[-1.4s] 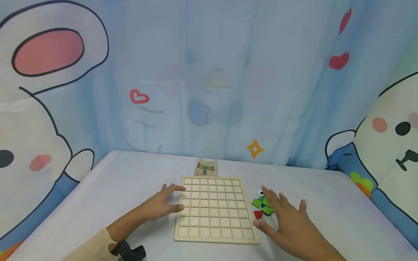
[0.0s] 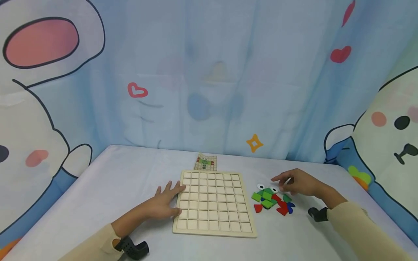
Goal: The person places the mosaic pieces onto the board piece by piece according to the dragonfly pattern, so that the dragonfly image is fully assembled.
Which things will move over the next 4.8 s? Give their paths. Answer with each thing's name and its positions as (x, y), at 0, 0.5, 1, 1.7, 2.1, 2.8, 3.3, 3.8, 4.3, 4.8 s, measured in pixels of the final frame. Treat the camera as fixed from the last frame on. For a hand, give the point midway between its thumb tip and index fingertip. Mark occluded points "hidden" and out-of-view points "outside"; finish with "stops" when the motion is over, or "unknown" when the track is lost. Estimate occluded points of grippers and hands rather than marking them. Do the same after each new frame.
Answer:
white eye tile: (274, 190) (274, 190) (275, 190) (277, 187) (276, 188) (272, 176) (259, 175) (237, 172) (220, 173) (215, 179)
right hand: (284, 184) (282, 188) (282, 190) (286, 189) (285, 188) (281, 177) (268, 175) (247, 173) (230, 174) (225, 179)

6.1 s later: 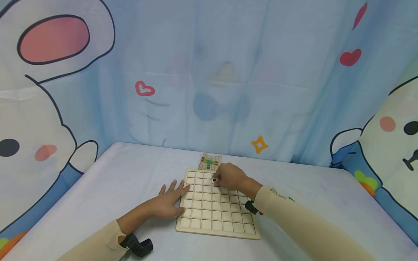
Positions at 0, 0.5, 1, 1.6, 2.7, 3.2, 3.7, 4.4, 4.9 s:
right hand: (224, 180) (225, 180) (225, 179) (225, 181) (226, 181) (239, 166) (268, 166) (279, 181) (275, 185)

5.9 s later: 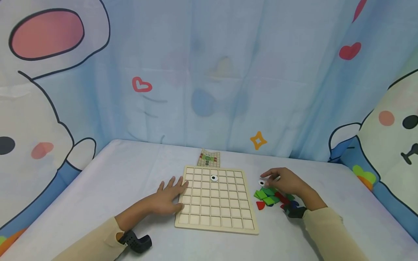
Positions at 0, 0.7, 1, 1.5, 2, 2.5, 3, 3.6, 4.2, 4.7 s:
white eye tile: (262, 183) (262, 184) (261, 184) (258, 183) (258, 183) (259, 183) (259, 181) (258, 179) (243, 179) (217, 174)
right hand: (273, 180) (273, 182) (275, 184) (272, 185) (268, 182) (268, 183) (268, 181) (268, 179) (252, 178) (228, 174)

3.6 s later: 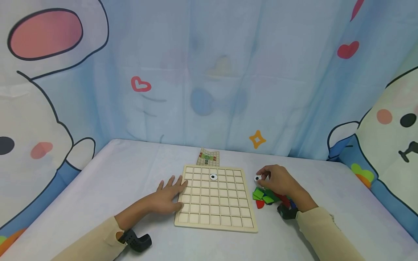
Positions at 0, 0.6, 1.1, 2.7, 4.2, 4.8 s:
white eye tile: (257, 178) (242, 178) (216, 173) (204, 175) stops
right hand: (267, 177) (251, 177) (227, 172) (215, 175) stops

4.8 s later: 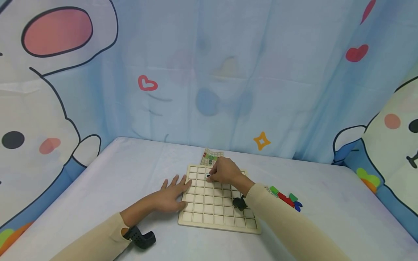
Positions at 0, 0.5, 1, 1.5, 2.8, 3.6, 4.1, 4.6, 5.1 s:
right hand: (220, 177) (220, 177) (220, 176) (229, 172) (273, 187) (283, 193) (281, 192) (281, 193) (279, 187)

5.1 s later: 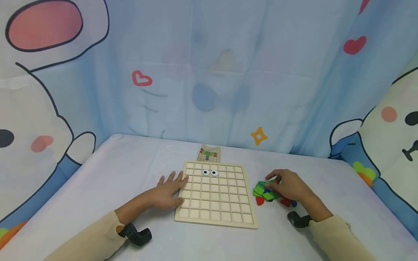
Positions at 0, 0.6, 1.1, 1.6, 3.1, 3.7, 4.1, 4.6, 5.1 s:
green mosaic tile: (268, 182) (263, 183) (263, 181) (263, 180) (249, 177) (216, 181) (208, 179) stops
right hand: (276, 182) (274, 183) (275, 182) (275, 181) (260, 175) (227, 178) (219, 175) stops

